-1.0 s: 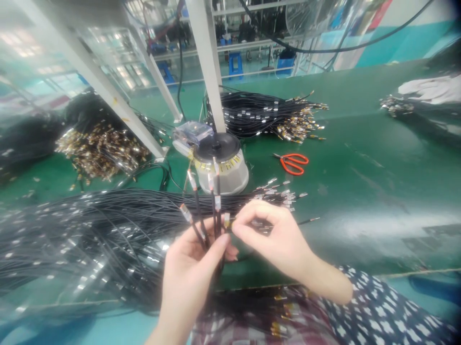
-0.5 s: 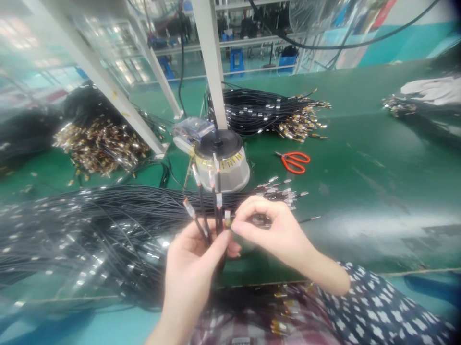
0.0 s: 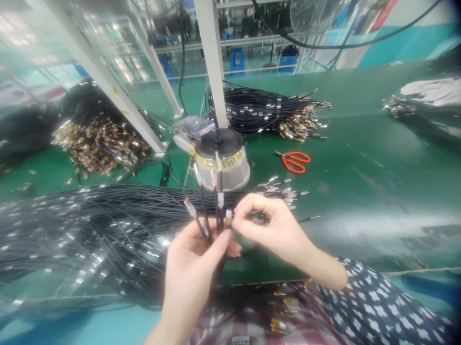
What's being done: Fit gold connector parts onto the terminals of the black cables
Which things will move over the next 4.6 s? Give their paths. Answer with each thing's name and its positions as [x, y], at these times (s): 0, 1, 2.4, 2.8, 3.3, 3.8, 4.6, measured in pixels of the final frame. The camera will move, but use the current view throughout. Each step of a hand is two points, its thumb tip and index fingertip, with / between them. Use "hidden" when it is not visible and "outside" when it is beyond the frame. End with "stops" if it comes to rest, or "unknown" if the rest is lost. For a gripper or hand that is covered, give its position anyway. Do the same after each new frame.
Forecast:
bunch of black cables with silver plugs: [211, 230] [199, 219] [194, 225] [200, 226] [199, 227] [206, 220] [199, 230]
left hand: [231, 231]/[228, 224] [219, 217]/[221, 222] [227, 226]/[225, 230] [232, 230]/[224, 232] [231, 231]/[229, 240] [235, 226]/[235, 236] [225, 226]/[234, 232]
right hand: [235, 223]/[240, 227] [231, 221]/[239, 226] [226, 217]/[227, 227] [228, 220]/[231, 228] [220, 227]/[229, 231] [231, 212]/[229, 221] [230, 206]/[234, 216]

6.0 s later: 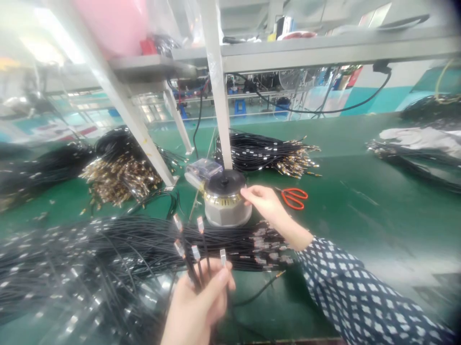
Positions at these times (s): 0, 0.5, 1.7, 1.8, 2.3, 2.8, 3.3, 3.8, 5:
bunch of black cables with silver plugs: [199, 273] [200, 271] [204, 275] [205, 276] [205, 278] [205, 280] [205, 281] [195, 279] [197, 284]
left hand: [232, 264]/[228, 267] [234, 266]/[230, 269] [236, 268]/[234, 275] [237, 270]/[235, 276] [235, 274]/[235, 282] [236, 276]/[237, 287] [237, 276]/[238, 282] [227, 269]/[226, 284] [227, 268]/[228, 280]
right hand: [241, 190]/[244, 198] [240, 193]/[245, 196] [244, 244]/[250, 249] [245, 256]/[253, 261] [239, 272]/[248, 273] [239, 271]/[248, 272] [240, 267]/[250, 272] [237, 254]/[237, 261] [235, 263]/[242, 268]

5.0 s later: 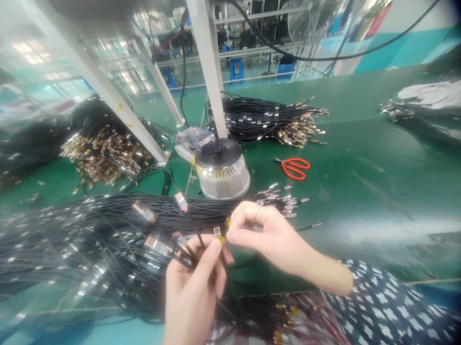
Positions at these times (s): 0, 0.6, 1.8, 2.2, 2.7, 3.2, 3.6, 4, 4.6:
bunch of black cables with silver plugs: [189, 256] [196, 255] [200, 252] [213, 253] [203, 249] [199, 249] [200, 257] [199, 262] [200, 267]
left hand: [221, 239]/[222, 250] [232, 245]/[226, 245] [236, 251]/[231, 260] [248, 256]/[249, 261] [228, 236]/[234, 230] [233, 245]/[228, 232] [234, 251]/[232, 231] [235, 252]/[234, 231] [236, 255]/[232, 233]
right hand: [228, 234]/[236, 239] [226, 236]/[233, 242] [224, 253]/[230, 247] [235, 220]/[234, 228] [230, 236]/[229, 244] [240, 221]/[250, 216] [241, 240]/[242, 228] [245, 240]/[243, 232] [248, 237]/[244, 228]

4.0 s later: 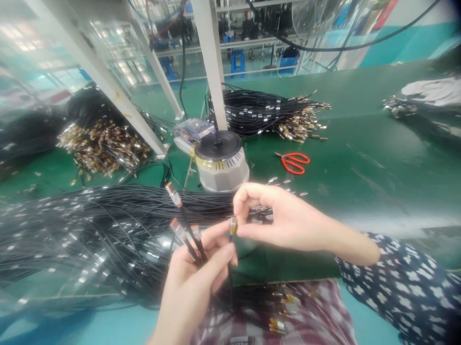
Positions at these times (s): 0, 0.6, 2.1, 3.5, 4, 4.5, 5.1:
bunch of black cables with silver plugs: [198, 251] [199, 255] [195, 241] [209, 241] [183, 225] [193, 243] [198, 243]
left hand: [234, 242]/[233, 221] [234, 245]/[231, 224] [230, 240]/[220, 242] [242, 248]/[243, 248] [211, 219]/[219, 224] [231, 231]/[229, 238] [233, 237]/[232, 244]
right hand: [244, 230]/[242, 222] [246, 228]/[243, 218] [226, 232]/[229, 237] [234, 223]/[233, 231] [232, 229]/[244, 239] [243, 231]/[245, 225] [237, 235]/[239, 213]

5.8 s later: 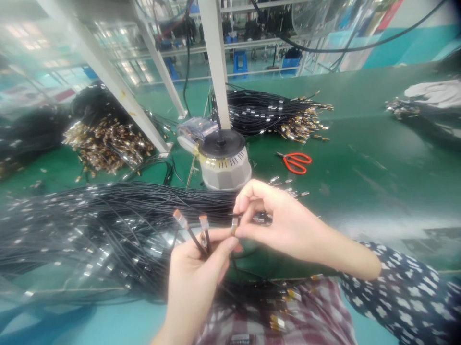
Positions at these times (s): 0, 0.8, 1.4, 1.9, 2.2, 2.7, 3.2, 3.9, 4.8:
bunch of black cables with silver plugs: [203, 246] [199, 241] [200, 241] [199, 237] [201, 237] [217, 234] [220, 246] [235, 280] [235, 286]
red-handled scissors: [295, 162] [295, 162] [295, 162] [295, 162] [295, 162] [294, 160] [301, 215] [312, 248] [318, 240]
left hand: [236, 237]/[238, 239] [229, 233]/[228, 233] [236, 236]/[225, 240] [234, 231]/[224, 241] [233, 229]/[226, 238] [246, 231]/[243, 240] [252, 245]/[258, 249] [257, 268]/[271, 272] [260, 271]/[271, 278]
right hand: [240, 230]/[241, 215] [244, 209]/[239, 205] [229, 214]/[229, 224] [231, 222]/[233, 232] [266, 176]/[265, 177] [300, 165]/[296, 157] [298, 231]/[292, 199] [313, 270]/[306, 230] [311, 255]/[309, 225]

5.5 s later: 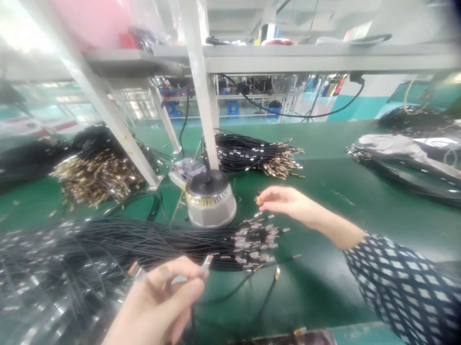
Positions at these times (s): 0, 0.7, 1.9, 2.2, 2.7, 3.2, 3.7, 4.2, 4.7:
bunch of black cables with silver plugs: [166, 280] [181, 299] [177, 291] [182, 294] [182, 291] [187, 290] [187, 285] [188, 280] [189, 285]
red-handled scissors: [279, 237] [271, 203] stops
left hand: [210, 275]/[205, 276] [217, 284]/[210, 269] [210, 271]/[211, 273] [217, 279]/[205, 277] [216, 276]/[214, 292] [222, 279]/[214, 286] [216, 279]/[215, 292] [219, 274]/[219, 285] [221, 281]/[222, 287]
right hand: [263, 206]/[259, 204] [213, 276]/[224, 281] [212, 271]/[218, 284] [214, 270]/[216, 281] [213, 268]/[219, 283] [215, 274]/[222, 282] [208, 269]/[213, 279] [226, 244]/[224, 251] [212, 249]/[212, 263]

